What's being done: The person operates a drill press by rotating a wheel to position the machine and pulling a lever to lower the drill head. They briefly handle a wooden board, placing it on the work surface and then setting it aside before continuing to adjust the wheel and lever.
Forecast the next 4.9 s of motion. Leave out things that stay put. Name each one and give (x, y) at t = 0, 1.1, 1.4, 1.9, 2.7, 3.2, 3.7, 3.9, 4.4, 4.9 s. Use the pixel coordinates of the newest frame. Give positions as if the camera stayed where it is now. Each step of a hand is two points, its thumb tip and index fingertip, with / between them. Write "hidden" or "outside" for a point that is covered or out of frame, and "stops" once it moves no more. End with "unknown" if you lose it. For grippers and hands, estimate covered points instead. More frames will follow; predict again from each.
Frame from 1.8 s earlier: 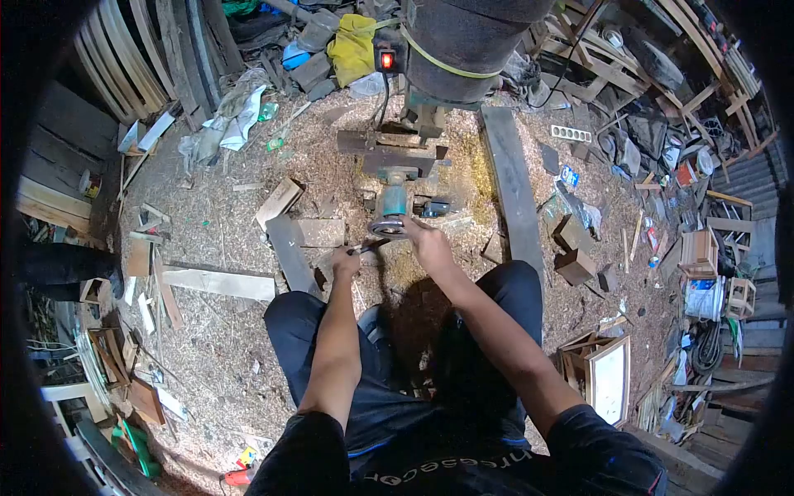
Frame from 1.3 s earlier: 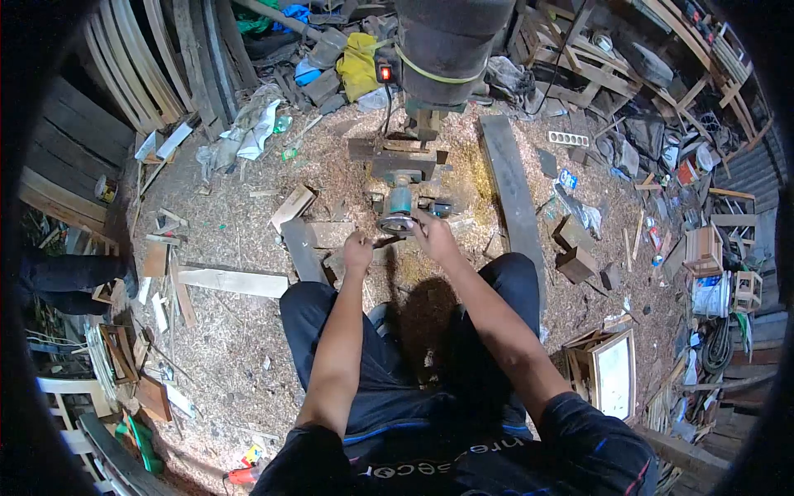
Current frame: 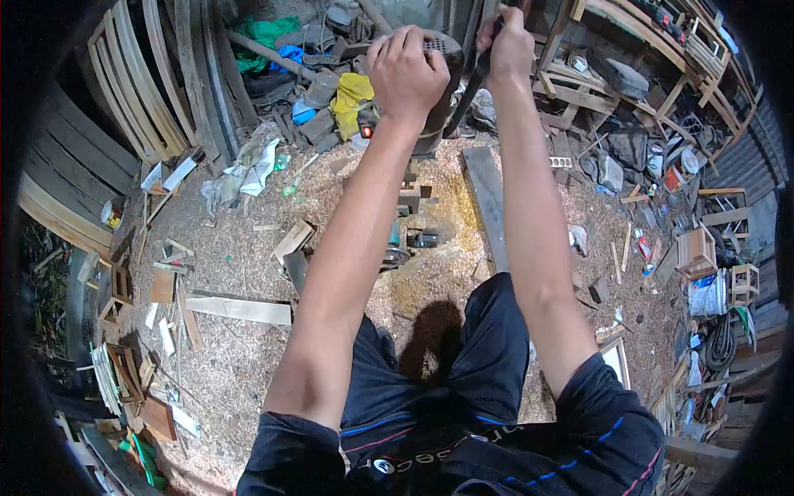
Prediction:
long black drill press feed lever: (474, 77) (486, 123) (475, 64) (477, 65) (477, 65) (462, 77) (463, 66) (463, 66) hidden hidden
dark gray drill press motor head: (434, 84) (423, 88) (418, 87) (419, 85) (425, 83) (423, 84) (422, 82) (424, 81) (416, 99) (416, 99)
left hand: (427, 48)/(427, 36) (431, 63)/(428, 53) (401, 85)/(393, 51) (352, 250)/(342, 245) (410, 96)/(374, 57) (416, 81)/(370, 40) (418, 77)/(363, 38) (418, 75)/(364, 35) (363, 253)/(356, 241) (365, 283)/(355, 277)
right hand: (512, 5)/(485, 28) (520, 97)/(493, 102) (494, 27)/(499, 22) (416, 254)/(425, 233) (458, 78)/(479, 55) (479, 42)/(465, 44) (464, 57)/(459, 67) (460, 55)/(461, 60) (411, 254)/(418, 235) (394, 279)/(407, 248)

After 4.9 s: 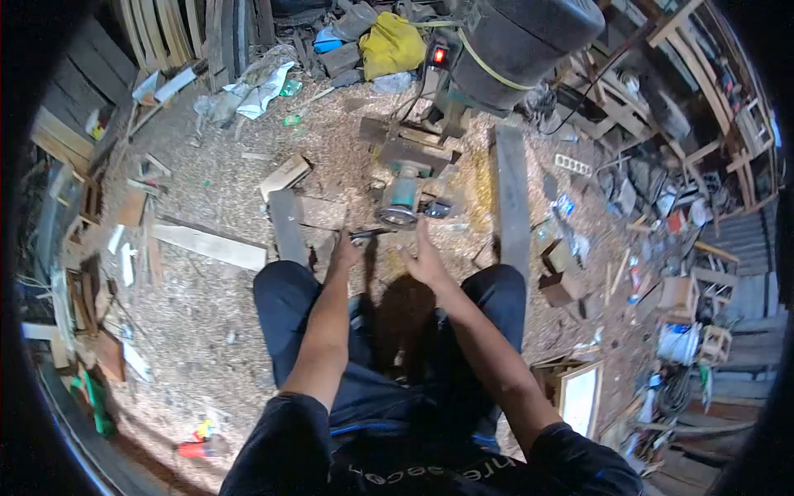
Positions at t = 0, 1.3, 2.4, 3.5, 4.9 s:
long black drill press feed lever: hidden hidden (602, 7) (631, 142) (550, 51)
short black lever with ball knob: (366, 233) (379, 236) hidden hidden (400, 245)
dark gray drill press motor head: (515, 47) (515, 47) (535, 33) (514, 51) (493, 39)
left hand: (359, 242)/(348, 232) (369, 241)/(359, 235) outside (545, 4)/(557, 1) (406, 140)/(394, 122)

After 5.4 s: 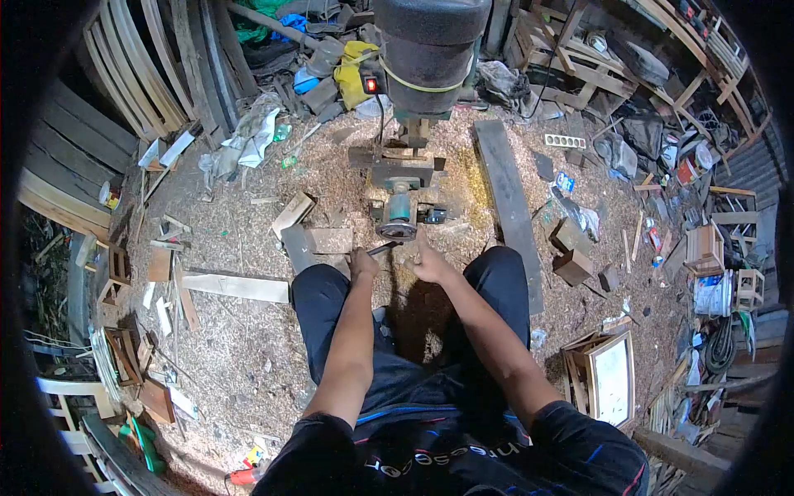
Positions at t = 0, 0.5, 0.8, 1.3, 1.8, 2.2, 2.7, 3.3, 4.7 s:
long black drill press feed lever: (479, 43) (479, 43) (479, 43) (479, 43) (479, 43) (496, 34) (529, 80) (497, 39) (479, 42)
dark gray drill press motor head: (428, 52) (428, 52) (428, 52) (428, 52) (448, 39) (447, 48) (442, 55) (440, 51) (428, 49)
left hand: (370, 258)/(363, 253) (375, 257)/(371, 256) (381, 259)/(379, 256) (382, 91)/(365, 76) outside outside (424, 1)/outside outside (383, 257)/(379, 255)
right hand: (402, 261)/(420, 225) (403, 261)/(423, 225) (404, 260)/(425, 225) (501, 82)/(502, 73) outside outside (554, 39)/(528, 61) outside (408, 266)/(420, 223)

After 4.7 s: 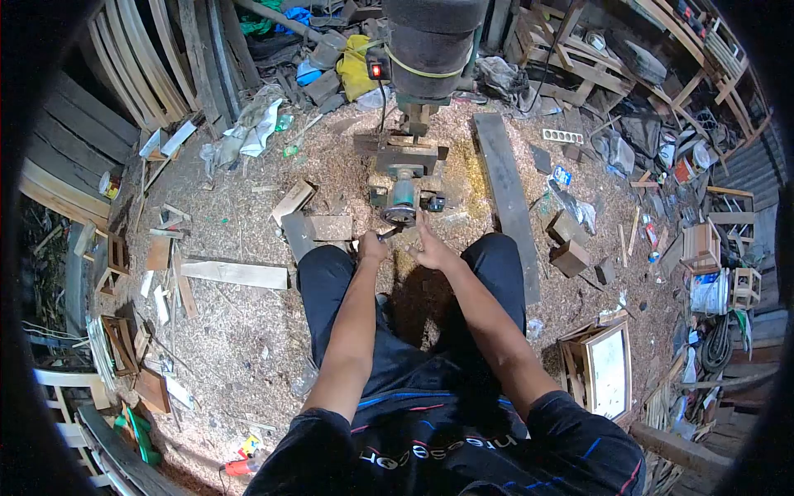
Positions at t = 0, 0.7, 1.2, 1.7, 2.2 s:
long black drill press feed lever: (478, 37) (478, 37) (478, 37) (478, 37) (496, 46)
dark gray drill press motor head: (431, 43) (431, 43) (431, 43) (454, 35) (450, 47)
left hand: (383, 241)/(379, 239) (405, 242)/(402, 234) (391, 173)/(385, 160) outside outside
right hand: (407, 249)/(419, 207) (417, 251)/(426, 208) (436, 180)/(450, 154) outside outside

